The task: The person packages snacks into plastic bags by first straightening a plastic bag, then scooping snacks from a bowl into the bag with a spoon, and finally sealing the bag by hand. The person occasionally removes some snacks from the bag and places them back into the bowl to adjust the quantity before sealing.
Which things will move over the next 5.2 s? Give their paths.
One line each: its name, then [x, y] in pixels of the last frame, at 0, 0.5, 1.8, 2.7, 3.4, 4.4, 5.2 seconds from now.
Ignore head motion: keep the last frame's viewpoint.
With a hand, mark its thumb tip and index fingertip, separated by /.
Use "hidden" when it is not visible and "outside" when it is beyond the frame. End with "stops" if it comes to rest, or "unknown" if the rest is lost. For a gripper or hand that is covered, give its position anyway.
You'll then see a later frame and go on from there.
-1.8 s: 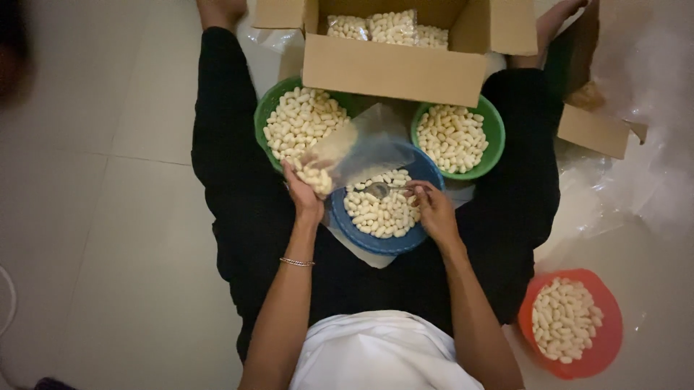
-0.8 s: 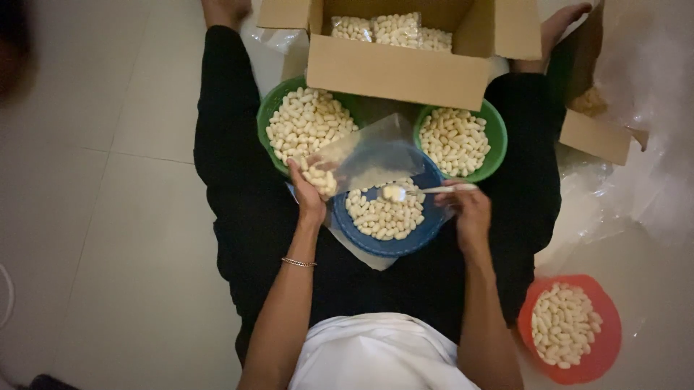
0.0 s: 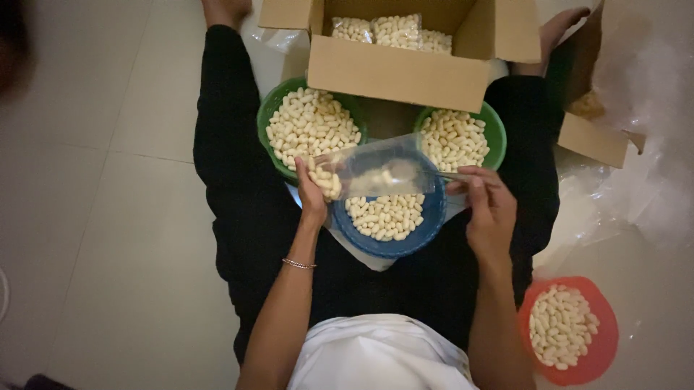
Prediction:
clear plastic snack bag: [369, 169] [330, 143] [344, 144] [367, 157] [378, 164] [353, 146] [346, 145]
metal spoon: [442, 174] [495, 165] [393, 191] [505, 179] [419, 153] [404, 182] [389, 193]
left hand: [297, 154]/[321, 156] [288, 156]/[315, 158] [287, 161]/[309, 153] [300, 162]/[327, 155] [320, 158]/[340, 163] [298, 161]/[314, 154] [291, 161]/[308, 151]
right hand: [475, 178]/[460, 172] [543, 186]/[531, 174] [419, 186]/[408, 185] [558, 183]/[541, 175] [451, 149]/[435, 145] [416, 187]/[406, 181] [410, 188]/[398, 188]

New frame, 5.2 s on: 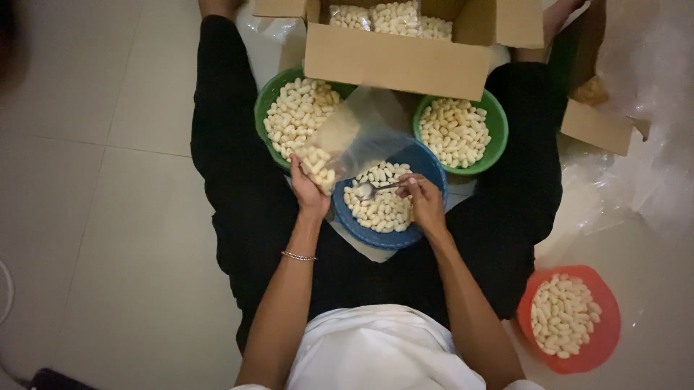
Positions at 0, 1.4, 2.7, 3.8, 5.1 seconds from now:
clear plastic snack bag: [347, 138] [371, 148] [377, 158] [369, 174] [345, 143]
metal spoon: [390, 186] [523, 137] [421, 159] [407, 179] [448, 181]
left hand: [291, 154]/[308, 143] [303, 155]/[326, 147] [313, 149]/[335, 150] [299, 154]/[336, 145] [283, 155]/[303, 146]
right hand: [412, 180]/[400, 180] [581, 133]/[563, 127] [433, 161]/[416, 155] [411, 185]/[406, 179] [483, 169]/[470, 180]

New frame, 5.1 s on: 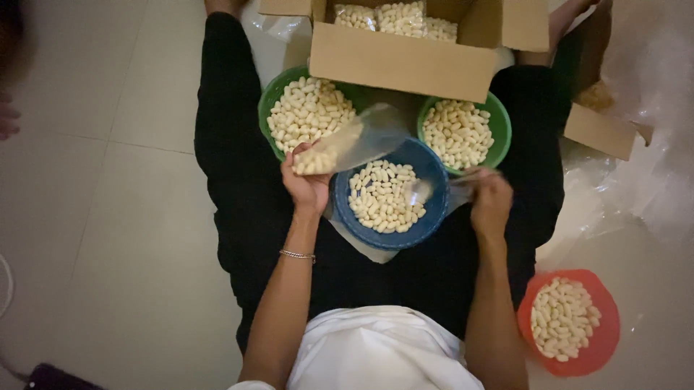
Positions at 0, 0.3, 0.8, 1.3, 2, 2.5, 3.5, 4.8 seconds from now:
clear plastic snack bag: [347, 143] [342, 141] [352, 148] [360, 154] [366, 159] [369, 164] [382, 161] [354, 137]
metal spoon: [449, 182] [410, 191] [420, 184] [414, 193] [401, 183] [441, 180] [430, 148] [403, 180]
left hand: [285, 154]/[305, 146] [285, 155]/[305, 147] [287, 155]/[308, 146] [295, 157]/[314, 149] [298, 158]/[321, 151] [302, 161]/[327, 153] [326, 161]/[349, 158] [305, 157]/[327, 147]
right hand: [484, 171]/[471, 182] [419, 193]/[408, 189] [445, 180]/[433, 181] [432, 184]/[419, 187] [424, 176]/[410, 180] [480, 177]/[464, 175] [447, 151]/[433, 144] [427, 178]/[415, 175]

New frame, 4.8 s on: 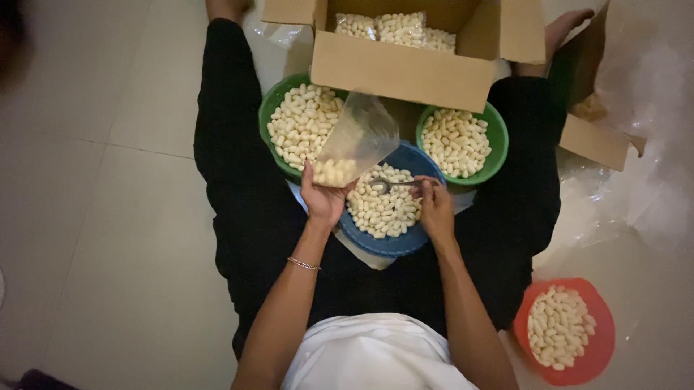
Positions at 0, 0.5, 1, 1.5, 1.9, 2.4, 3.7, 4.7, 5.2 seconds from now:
clear plastic snack bag: [354, 141] [358, 143] [371, 147] [391, 153] [394, 158] [404, 160] [364, 152] [366, 151] [374, 157]
metal spoon: [402, 184] [398, 188] [438, 180] [521, 159] [498, 146] [430, 139] [409, 179] [393, 187] [432, 176]
left hand: [304, 160]/[327, 151] [304, 159]/[329, 153] [311, 157]/[337, 154] [318, 160]/[351, 158] [328, 162]/[365, 166] [354, 164]/[383, 173] [309, 163]/[329, 152] [309, 161]/[330, 153] [317, 157]/[336, 153]
right hand: [426, 183]/[414, 179] [425, 182]/[412, 183] [475, 176]/[461, 173] [579, 157]/[559, 151] [557, 136]/[533, 134] [458, 138]/[442, 133] [427, 179]/[417, 176] [418, 184]/[408, 180] [465, 178]/[456, 172]

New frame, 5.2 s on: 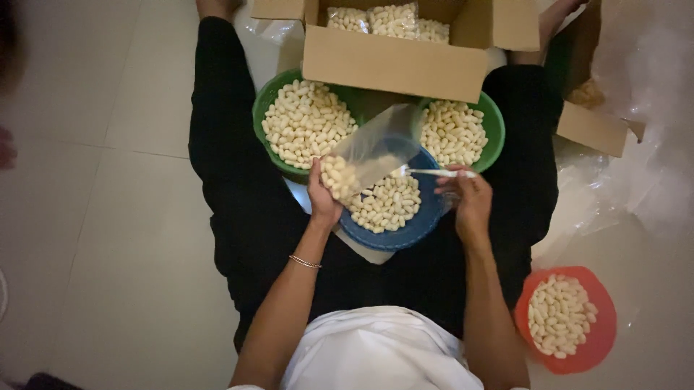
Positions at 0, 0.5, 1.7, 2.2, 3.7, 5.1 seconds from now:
clear plastic snack bag: [371, 154] [378, 155] [384, 173] [384, 178] [384, 177] [359, 152]
metal spoon: [429, 171] [514, 130] [411, 172] [403, 172] [401, 185] [407, 176]
left hand: [313, 156]/[333, 151] [319, 160]/[339, 153] [328, 155]/[351, 153] [332, 160]/[354, 162] [332, 163]/[352, 166] [312, 159]/[328, 153]
right hand: [463, 172]/[453, 166] [571, 130]/[552, 124] [435, 177]/[420, 166] [420, 185]/[408, 180] [415, 189]/[404, 190] [420, 181]/[411, 172]

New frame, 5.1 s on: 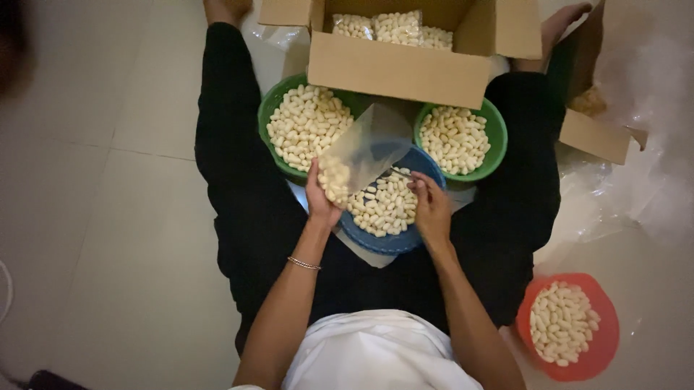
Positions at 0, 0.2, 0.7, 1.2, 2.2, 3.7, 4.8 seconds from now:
clear plastic snack bag: [360, 154] [355, 152] [357, 154] [359, 151] [374, 166] [366, 159] [368, 158]
metal spoon: [408, 178] [398, 180] [394, 187] [391, 187] [498, 145] [442, 166] [398, 189]
right hand: [421, 182]/[412, 174] [405, 187]/[398, 178] [415, 186]/[403, 183] [420, 186]/[409, 182] [558, 146]/[540, 135] [475, 162]/[462, 168] [418, 184]/[407, 184]

